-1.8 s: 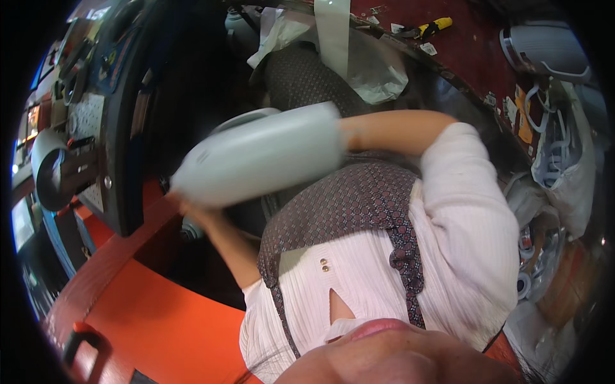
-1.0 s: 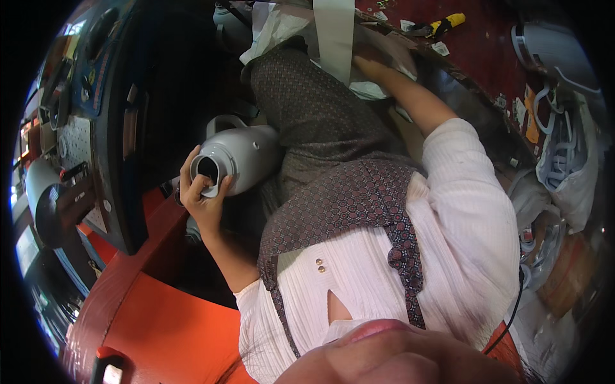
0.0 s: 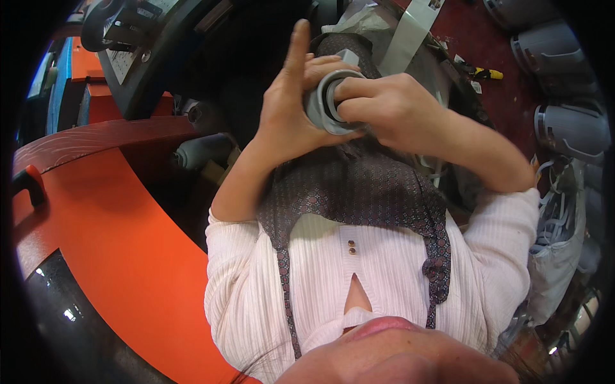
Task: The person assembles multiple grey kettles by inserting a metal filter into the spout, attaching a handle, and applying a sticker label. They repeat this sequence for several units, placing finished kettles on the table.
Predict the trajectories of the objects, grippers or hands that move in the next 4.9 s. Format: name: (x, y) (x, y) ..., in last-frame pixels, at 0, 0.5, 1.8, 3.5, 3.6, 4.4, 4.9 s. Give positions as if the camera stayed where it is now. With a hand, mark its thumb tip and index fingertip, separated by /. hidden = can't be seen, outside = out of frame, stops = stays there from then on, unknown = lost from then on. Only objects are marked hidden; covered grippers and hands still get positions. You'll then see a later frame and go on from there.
grey kettle body: (332, 101) (354, 103) (135, 6) outside stops
grey kettle body: (104, 21) (104, 21) (76, 102) (298, 56) (305, 64) (311, 73) (359, 77)
grey kettle base with chrome band: hidden hidden hidden (535, 229) (534, 203) (425, 87) (473, 111)
left hand: (360, 126)/(299, 19) (374, 130)/(360, 104) (93, 104)/(92, 99) (206, 30)/(236, 21) (210, 41)/(236, 31) (175, 91)/(194, 65) (212, 68)/(233, 54)
right hand: (357, 121)/(342, 112) (393, 132)/(384, 130) outside (546, 232)/(552, 238) (550, 210)/(556, 208) (454, 70)/(444, 45) (462, 157)/(503, 121)

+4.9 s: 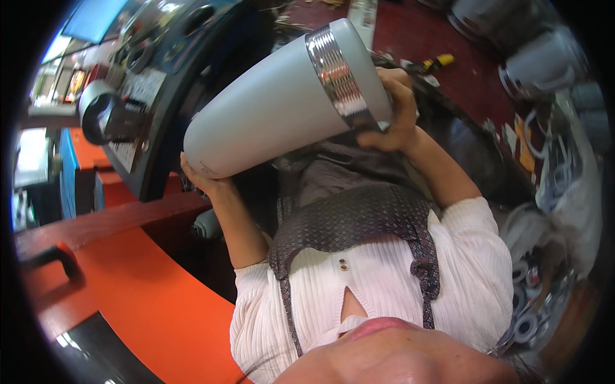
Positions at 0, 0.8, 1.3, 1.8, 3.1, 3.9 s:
grey kettle body: (269, 110) (317, 136) (268, 156) (273, 168) (231, 195) (252, 91)
grey kettle base with chrome band: (350, 75) (306, 148) hidden hidden (280, 124) hidden
grey U-shaped carry handle: hidden (545, 121) (396, 83) (293, 100) (160, 151) (171, 88)
left hand: (181, 152)/(192, 137) (220, 145)/(213, 135) (275, 163)/(244, 172) (286, 174)/(257, 188) (195, 185)/(192, 173) (195, 92)/(197, 84)
right hand: (371, 119)/(386, 61) (547, 140)/(550, 140) (379, 90)/(378, 119) (273, 92)/(273, 118) (298, 115)/(295, 101) (318, 131)/(321, 109)

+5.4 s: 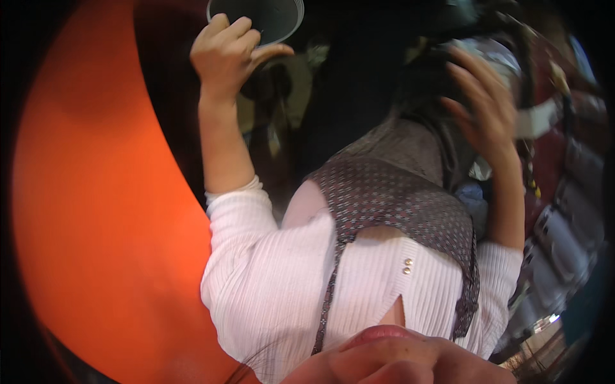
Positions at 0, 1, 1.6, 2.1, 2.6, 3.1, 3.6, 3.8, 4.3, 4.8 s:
grey kettle body: (258, 17) (479, 43) (488, 50) (503, 58) (498, 62) (496, 67) (521, 107) (519, 120) (487, 115) (460, 90)
yellow utility knife: (532, 170) (532, 170) (532, 170) (532, 170) (532, 170) (532, 170) (547, 145) (532, 142) (521, 136) (522, 188)
shiny barcode sticker: hidden (542, 91) (543, 75) (519, 26) (516, 34) hidden hidden hidden hidden hidden
grey plastic sprue with stem: hidden hidden hidden hidden hidden (543, 98) (526, 104) (529, 132) hidden hidden
left hand: (284, 55)/(244, 52) (507, 2)/outside outside (515, 11)/(503, 4) (511, 16)/(496, 7) (536, 118)/(553, 59) (498, 124)/(558, 72) (494, 147)/(572, 107) (486, 158)/(558, 138) (494, 186)/(548, 173)
right hand: (461, 100)/(460, 67) (548, 93)/(552, 89) (555, 87)/(560, 81) (532, 41)/(528, 33) (553, 47)/(558, 49) (520, 72)/(498, 68) (538, 154)/(546, 143) (535, 154)/(540, 135) (519, 141)/(523, 136) (520, 197)/(528, 187)

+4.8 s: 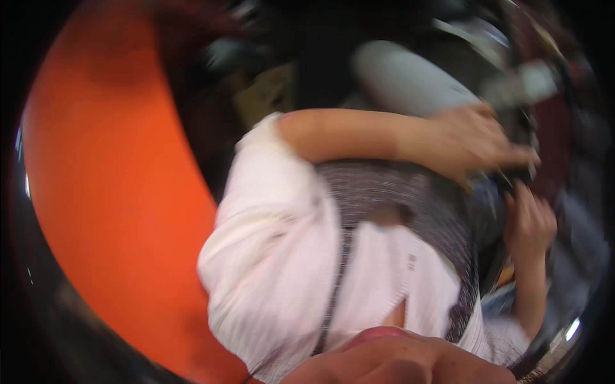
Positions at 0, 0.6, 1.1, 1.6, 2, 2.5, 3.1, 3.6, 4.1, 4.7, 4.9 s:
grey kettle body: (418, 84) (441, 102) (428, 5) (418, 55) (422, 24) (450, 65) (550, 133) (543, 136) (531, 148) hidden hidden
yellow utility knife: (509, 182) hidden hidden (572, 189) stops
left hand: (475, 185)/(535, 156) (499, 199)/(503, 197) unknown
right hand: (511, 195)/(519, 182) (509, 203)/(506, 204) (566, 167)/(571, 161) (434, 134)/(425, 111) (538, 120)/(541, 124) (488, 126)/(493, 127) (544, 150)/(560, 128) (508, 148)/(509, 141) (515, 175)/(521, 161) unknown

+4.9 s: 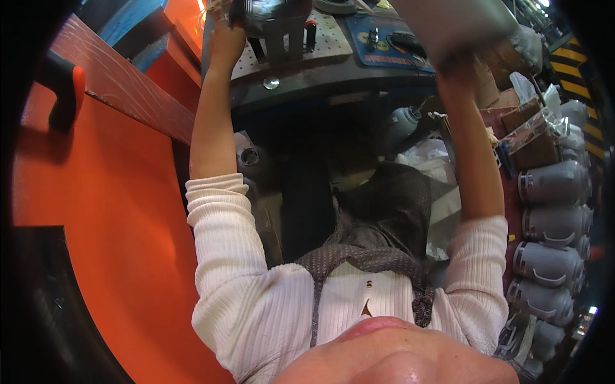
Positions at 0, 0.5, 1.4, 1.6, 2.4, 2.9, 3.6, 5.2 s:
grey kettle body: (274, 12) (182, 90) (380, 176) (391, 179) (427, 189) (399, 169) (455, 209) (382, 226)
grey kettle body: (452, 24) (272, 27) outside stops
grey kettle base with chrome band: hidden hidden hidden outside (498, 231) (459, 211) (442, 250) hidden
left hand: (240, 11)/(229, 9) (207, 134)/(189, 121) (373, 104)/(381, 105) (410, 110)/(400, 110) (338, 139)/(361, 136) (299, 108)/(321, 90) (527, 170)/(503, 137) (386, 270)/(380, 228)
right hand: (412, 55)/(409, 35) (313, 19)/(314, 8) (481, 319)/(489, 314) (450, 377)/outside (476, 248)/(518, 236) (473, 201)/(468, 185) (509, 292)/(505, 295) (400, 179)/(391, 172)

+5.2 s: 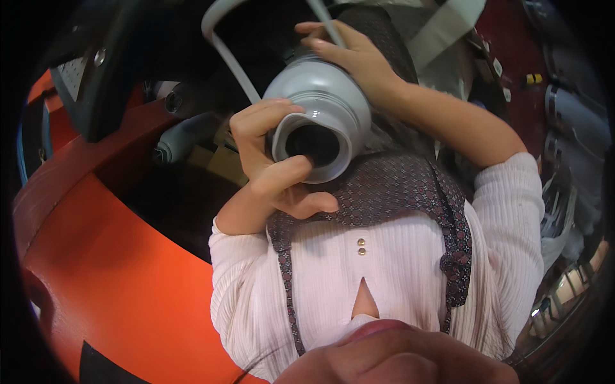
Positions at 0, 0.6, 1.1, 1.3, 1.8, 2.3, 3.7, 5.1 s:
grey kettle body: (317, 115) (309, 122) (327, 41) (515, 75) hidden (585, 88) (585, 88) hidden
grey kettle base with chrome band: hidden hidden hidden (434, 62) (550, 59) (550, 61) hidden hidden
grey U-shaped carry handle: (226, 14) (230, 60) (195, 30) hidden hidden hidden hidden hidden
white sticker backing strip: (447, 29) (447, 29) (447, 29) (451, 22) (456, 10) (455, 28) (467, 15) (467, 15)
left hand: (335, 193)/(292, 139) (257, 67)/(248, 62) (185, 8)/outside (396, 54)/(394, 8) (440, 15)/(463, 14) (423, 73)/(439, 66) (215, 88)/(213, 78) (222, 137)/(229, 140)
right hand: (313, 37)/(301, 34) (329, 137)/(291, 90) (366, 109)/(386, 74) (573, 116)/(564, 107) unknown

